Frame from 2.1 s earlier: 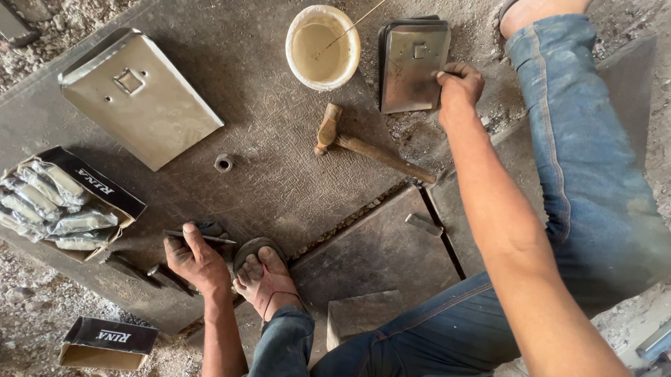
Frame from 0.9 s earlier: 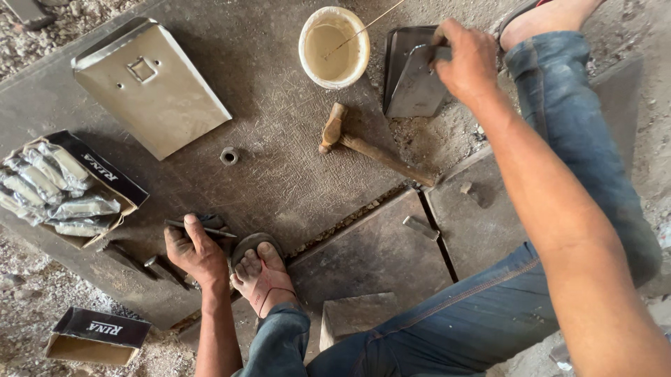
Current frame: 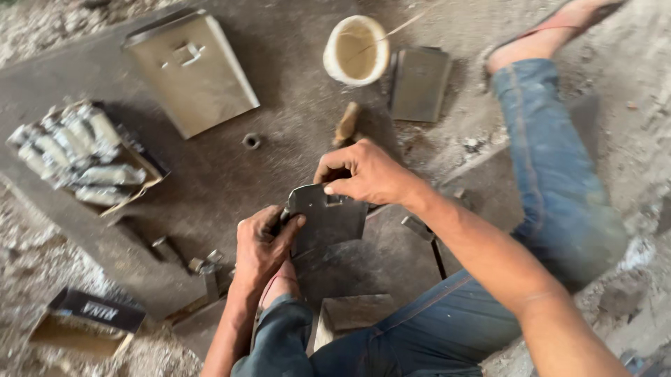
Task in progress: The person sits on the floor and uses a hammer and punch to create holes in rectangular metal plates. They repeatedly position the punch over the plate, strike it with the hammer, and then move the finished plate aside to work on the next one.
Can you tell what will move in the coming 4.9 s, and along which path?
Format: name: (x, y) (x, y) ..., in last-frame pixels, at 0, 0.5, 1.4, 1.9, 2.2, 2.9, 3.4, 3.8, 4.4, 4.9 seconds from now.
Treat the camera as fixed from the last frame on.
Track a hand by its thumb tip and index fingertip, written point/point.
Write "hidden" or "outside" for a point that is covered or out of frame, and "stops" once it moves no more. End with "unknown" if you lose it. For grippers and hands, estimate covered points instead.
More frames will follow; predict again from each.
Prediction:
wooden-handled hammer: (351, 136) (351, 136) (351, 136) (351, 136) (351, 136) (351, 136) (351, 136) (363, 145) (311, 152) (293, 156)
slim steel punch: (283, 216) (220, 206) (201, 177) (178, 194) (202, 184) (230, 144) (252, 140) stops
metal plate with square stamp: (327, 218) (265, 189) (240, 162) (244, 163) (244, 161) (256, 162) stops
left hand: (302, 218)/(289, 220) (238, 199)/(237, 216) (219, 171)/(219, 182) (195, 191)/(196, 189) (218, 177)/(221, 171) (246, 138)/(238, 135) (259, 138)/(251, 136) (264, 136)/(254, 134) (262, 143)/(255, 134) (254, 145)/(252, 128)
right hand: (329, 190)/(323, 181) (297, 173)/(298, 172) (264, 139)/(269, 141) (261, 139)/(272, 146) (262, 140)/(270, 145) (261, 140)/(266, 144) (310, 141)/(317, 128) (367, 158)/(381, 150) (329, 176)/(331, 166) (308, 177)/(327, 173)

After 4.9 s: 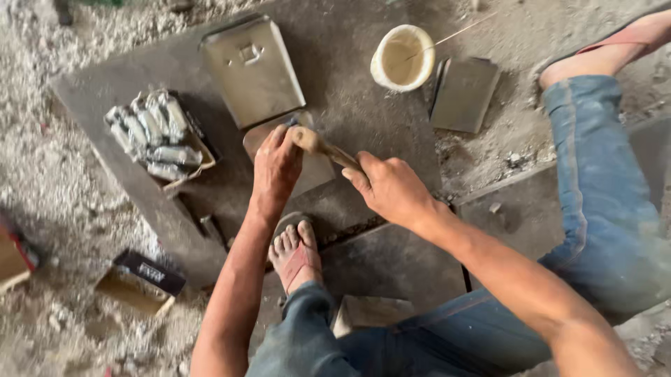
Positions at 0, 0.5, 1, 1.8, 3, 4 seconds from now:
wooden-handled hammer: (333, 154) (377, 139) (400, 147) (400, 147) (398, 143) (382, 144)
slim steel punch: (301, 138) (298, 138) (296, 143) (236, 172) (301, 137) (306, 124)
metal plate with square stamp: (304, 165) (304, 165) (297, 155) (291, 156) (303, 156) (303, 156)
left hand: (299, 141)/(298, 126) (302, 138)/(298, 132) (302, 141)/(300, 131) (239, 163)/(239, 160) (308, 133)/(298, 130) (309, 126)/(300, 128)
right hand: (345, 175)/(364, 173) (382, 156)/(399, 155) (297, 138)/(303, 137) (307, 147)/(307, 140) (393, 152)/(408, 139) (387, 148)/(403, 148)

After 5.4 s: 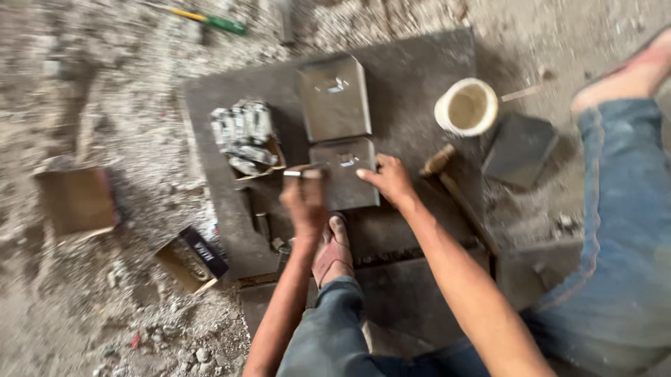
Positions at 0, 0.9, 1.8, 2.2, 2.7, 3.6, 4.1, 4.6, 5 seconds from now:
wooden-handled hammer: (453, 188) (453, 188) (453, 188) (453, 188) (453, 188) (390, 182) (395, 182) (381, 186) (405, 178)
slim steel punch: (302, 174) (345, 187) (317, 170) (336, 159) (357, 165) hidden hidden hidden (359, 164)
metal plate with square stamp: (344, 174) (386, 186) (371, 173) stops
left hand: (314, 175)/(314, 169) (361, 187)/(359, 196) (330, 168)/(330, 170) (343, 158)/(342, 156) (359, 166)/(358, 159) (359, 166)/(360, 158) (357, 165)/(358, 155) (357, 169)/(359, 157) (359, 169)/(358, 161)
right hand: (358, 173)/(367, 166) (406, 187)/(406, 183) (389, 174)/(395, 180) (387, 175)/(392, 178) (403, 176)/(414, 169) (401, 202)/(413, 204) (408, 208)/(411, 200) (402, 209)/(413, 207) (417, 203)/(430, 199)

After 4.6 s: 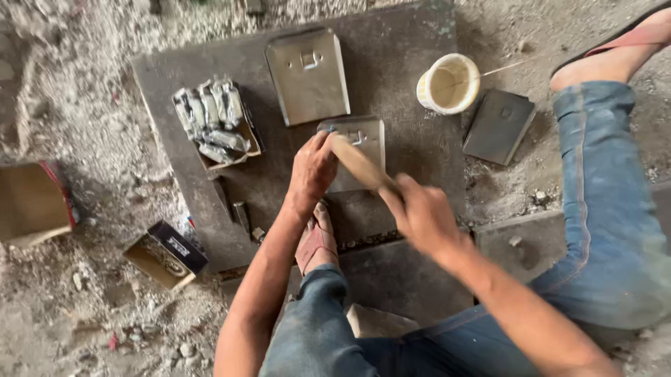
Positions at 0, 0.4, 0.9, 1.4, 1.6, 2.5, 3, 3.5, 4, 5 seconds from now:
wooden-handled hammer: (364, 169) (388, 158) (436, 160) stops
slim steel punch: hidden (340, 145) (339, 146) (282, 154) (297, 161) (247, 90) (275, 178) (291, 178) (264, 188) (277, 184)
metal plate with square stamp: (354, 155) (354, 155) (353, 154) (350, 154) (349, 155) (302, 65) (312, 75) stops
metal plate with square stamp: (499, 128) (499, 128) (499, 128) (499, 128) (499, 128) (499, 128) (493, 125) (511, 132) (429, 180) (367, 208)
left hand: (338, 150)/(339, 138) (339, 150)/(339, 142) (340, 149)/(338, 141) (292, 152)/(292, 153) (309, 165)/(311, 167) (262, 89)/(255, 87) (286, 174)/(283, 171) (300, 176)/(299, 177) (290, 188)/(283, 177) (379, 225)/(350, 177)
right hand: (386, 191)/(397, 188) (400, 183)/(412, 179) (374, 160)/(384, 157) (366, 163)/(380, 171) (367, 165)/(379, 172) (495, 136)/(520, 135) (482, 126)/(518, 118) (525, 137)/(529, 126) (451, 189)/(452, 177) (366, 244)/(377, 205)

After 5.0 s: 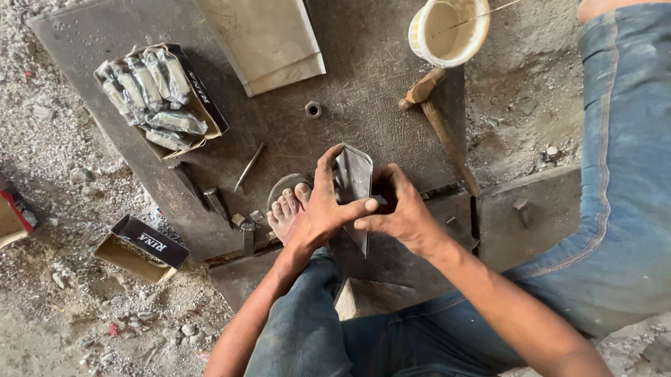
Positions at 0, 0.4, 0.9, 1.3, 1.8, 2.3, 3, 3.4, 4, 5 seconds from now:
metal plate with square stamp: (354, 194) (355, 194) (352, 193) (355, 196) (358, 189) (339, 201) (342, 196) (346, 197) (356, 192) (363, 192)
metal plate with square stamp: (368, 196) (369, 196) (371, 192) (368, 196) (378, 171) (383, 188) (373, 180) (370, 185) (377, 185) hidden
left hand: (372, 205)/(337, 147) (372, 210)/(341, 146) (369, 210)/(338, 145) (372, 216)/(342, 143) (376, 222)/(344, 146) (335, 206)/(335, 144) (341, 200)/(325, 138) (346, 202)/(336, 142) (372, 200)/(335, 140) (332, 168)/(324, 148)
right hand: (357, 227)/(368, 180) (367, 228)/(365, 172) (371, 226)/(365, 171) (368, 233)/(362, 172) (391, 177)/(370, 165) (424, 151)/(403, 154) (395, 173)/(384, 163) (380, 189)/(375, 161) (382, 195)/(369, 164) (384, 174)/(374, 172)

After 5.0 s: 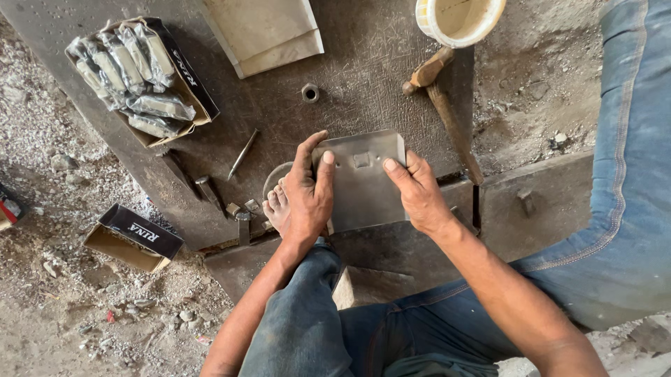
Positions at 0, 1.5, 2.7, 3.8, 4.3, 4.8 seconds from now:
slim steel punch: (243, 154) (243, 154) (250, 149) (287, 102) (309, 106) (314, 91)
metal plate with square stamp: (363, 181) (322, 185) (180, 214) stops
metal plate with square stamp: hidden (367, 162) (371, 128) (333, 111) stops
left hand: (330, 156)/(322, 134) (350, 211)/(292, 122) (249, 168)/(235, 154) (302, 96)/(293, 92) (317, 100)/(312, 94) (321, 93)/(314, 85)
right hand: (386, 162)/(375, 160) (392, 156)/(382, 143) (397, 109)/(390, 95) (344, 91)/(349, 79) (356, 94)/(371, 88) (442, 132)/(456, 135)

